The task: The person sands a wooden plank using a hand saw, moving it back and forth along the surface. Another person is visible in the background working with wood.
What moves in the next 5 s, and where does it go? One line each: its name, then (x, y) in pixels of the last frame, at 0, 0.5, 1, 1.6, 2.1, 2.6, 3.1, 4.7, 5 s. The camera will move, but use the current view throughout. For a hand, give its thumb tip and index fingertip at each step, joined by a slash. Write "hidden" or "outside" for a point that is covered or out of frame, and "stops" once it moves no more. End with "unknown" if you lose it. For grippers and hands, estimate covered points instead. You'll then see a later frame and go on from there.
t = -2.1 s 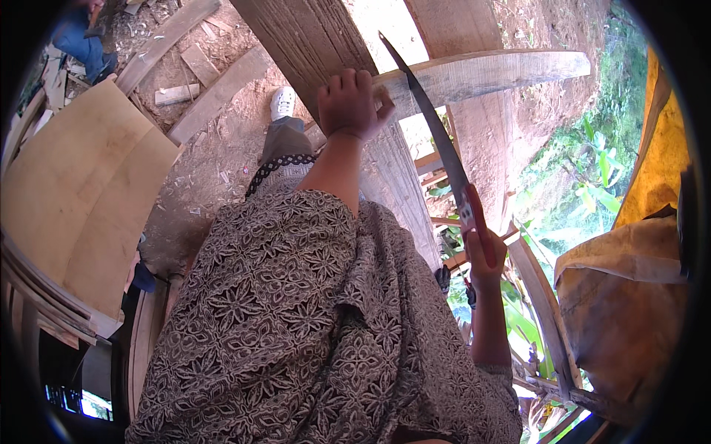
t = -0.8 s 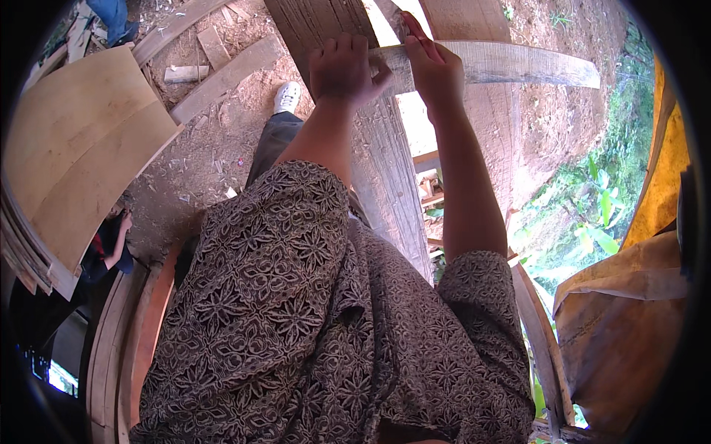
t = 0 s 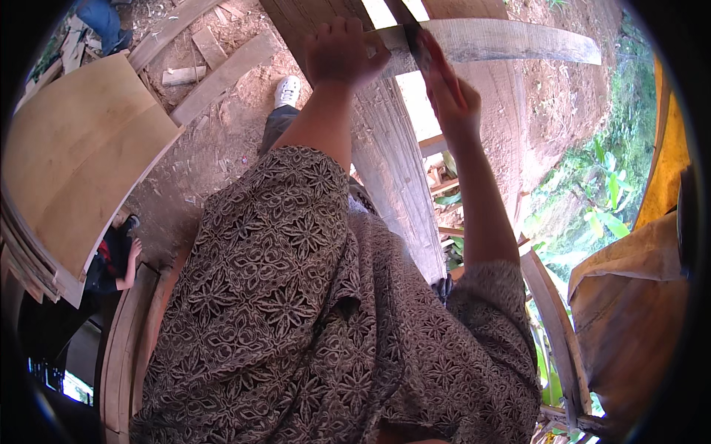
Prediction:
hand saw with red handle: (420, 42) (454, 156) (405, 26) (454, 147) (426, 71) (423, 58) (455, 143) (420, 41) (455, 166)
left hand: (375, 47)/(348, 28) (362, 27)/(337, 16) (369, 43)/(344, 25) (362, 36)/(335, 23) (366, 36)/(344, 20) (370, 45)/(341, 29) (363, 28)/(339, 17) (373, 45)/(350, 29) (362, 22)/(337, 9)
right hand: (435, 76)/(428, 87) (464, 215)/(460, 227) (409, 48)/(410, 66) (461, 207)/(460, 221) (429, 101)/(428, 115) (433, 97)/(431, 112) (466, 193)/(458, 189) (409, 47)/(413, 27) (465, 230)/(479, 200)

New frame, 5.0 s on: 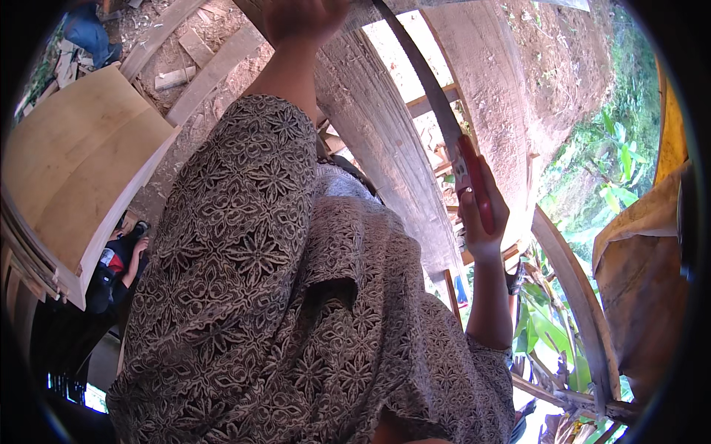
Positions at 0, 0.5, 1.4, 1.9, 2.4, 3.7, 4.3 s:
hand saw with red handle: (447, 120) outside outside (433, 75) (431, 74) (490, 92) (401, 6)
left hand: outside (342, 10)/(314, 0) (348, 9)/outside (340, 8)/outside (342, 3)/outside (343, 6)/outside (345, 0)/outside
right hand: (466, 194)/(479, 156) (378, 4)/outside (389, 10)/outside (454, 121)/(454, 86) (450, 121)/(454, 88) (529, 172)/(537, 135) (404, 31)/(408, 10)

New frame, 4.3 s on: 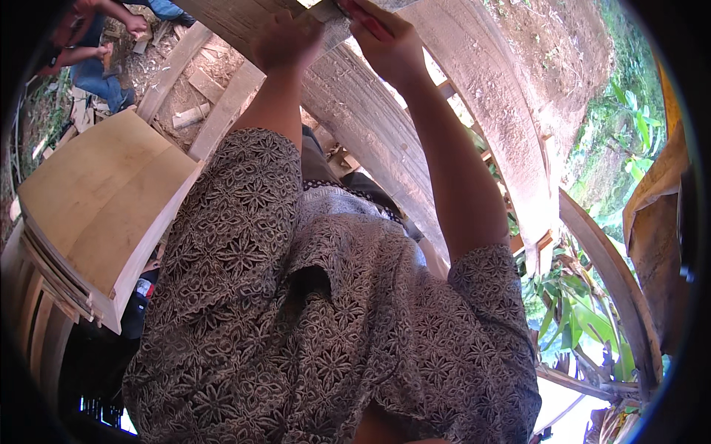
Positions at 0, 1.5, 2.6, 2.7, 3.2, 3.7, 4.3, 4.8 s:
hand saw with red handle: (355, 12) (385, 60) outside outside (432, 89) (333, 5) (339, 5) (437, 96)
left hand: (314, 20)/(284, 19) (304, 30)/(278, 30) (328, 33)/(298, 27) (321, 32)/(292, 28) (312, 27)/(286, 23) (310, 28)/(281, 24) (320, 33)/(291, 29) (306, 19)/(282, 18)
right hand: (365, 34)/(364, 14) (423, 105)/(412, 67) outside outside (475, 145)/(474, 107) (345, 15)/outside (355, 17)/(354, 3) (469, 146)/(464, 113)

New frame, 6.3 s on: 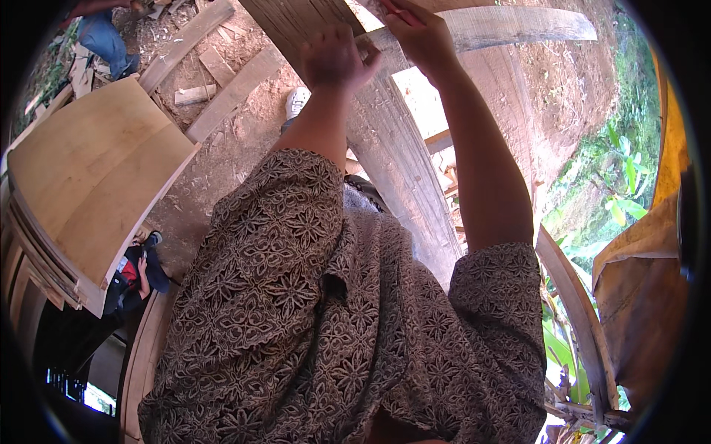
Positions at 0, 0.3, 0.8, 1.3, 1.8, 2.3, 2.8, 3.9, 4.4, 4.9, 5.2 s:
hand saw with red handle: (394, 10) (455, 129) (388, 14) (463, 147) (394, 20) (460, 148) (404, 48) (439, 100) (407, 58) (457, 130) (444, 120)
left hand: (369, 51)/(339, 36) (359, 38)/(331, 27) (368, 52)/(341, 35) (359, 35)/(335, 28) (364, 53)/(336, 40) (355, 39)/(328, 29) (366, 44)/(337, 32) (356, 35)/(332, 29) (360, 46)/(331, 34) (359, 35)/(333, 28) (354, 43)/(326, 35)
right hand: (390, 15)/(387, 4) (477, 180)/(477, 149) (398, 24)/(396, 10) (487, 215)/(498, 184) (399, 38)/(397, 16) (484, 219)/(489, 183) (423, 81)/(421, 51) (469, 147)/(466, 116) (434, 96)/(429, 70) (480, 182)/(485, 150) (470, 173)/(470, 141)

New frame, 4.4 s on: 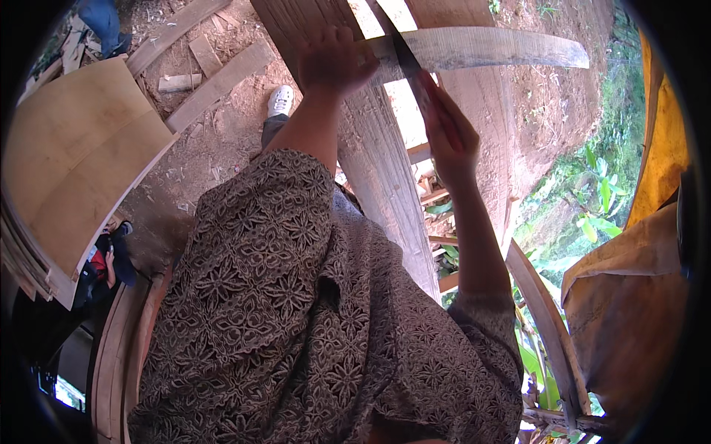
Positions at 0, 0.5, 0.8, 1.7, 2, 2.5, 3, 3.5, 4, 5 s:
hand saw with red handle: (414, 73) (450, 150) (440, 138) (447, 149) (407, 22) (453, 171) (400, 19) (453, 165) (410, 44) (418, 59)
right hand: (433, 114)/(433, 88) (464, 201)/(473, 172) (457, 192)/(461, 161) (460, 202)/(467, 171) (399, 26)/(399, 12) (465, 236)/(477, 207) (402, 26)/(402, 14) (466, 223)/(477, 193) (411, 61)/(411, 36) (415, 73)/(417, 48)

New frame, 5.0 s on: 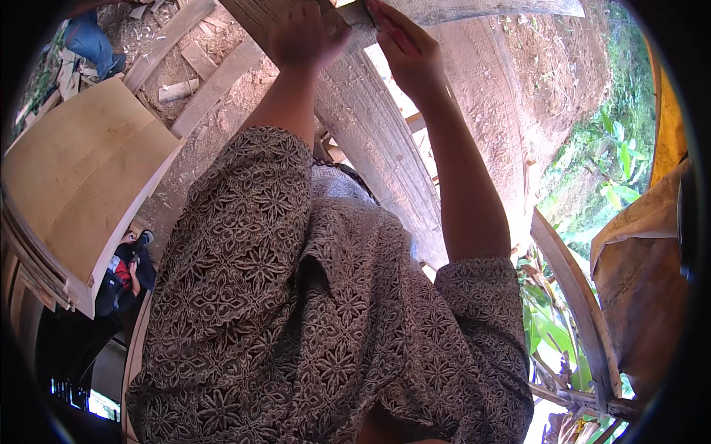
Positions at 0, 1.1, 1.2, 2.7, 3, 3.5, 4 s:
hand saw with red handle: (381, 17) (419, 82) (424, 102) (388, 35) (389, 44) (426, 108) (393, 55)
left hand: (339, 21)/(314, 12) (310, 10)/(296, 9) (311, 10)/(297, 10) (314, 13)/(298, 15) (308, 10)/(293, 12) (312, 9)/(297, 12) (303, 4)/(286, 8)
right hand: (381, 32)/(377, 7) (428, 138)/(432, 96) (437, 162)/(444, 122) (392, 65)/(388, 35) (391, 77)/(391, 43) (428, 150)/(435, 120) (393, 92)/(395, 57)

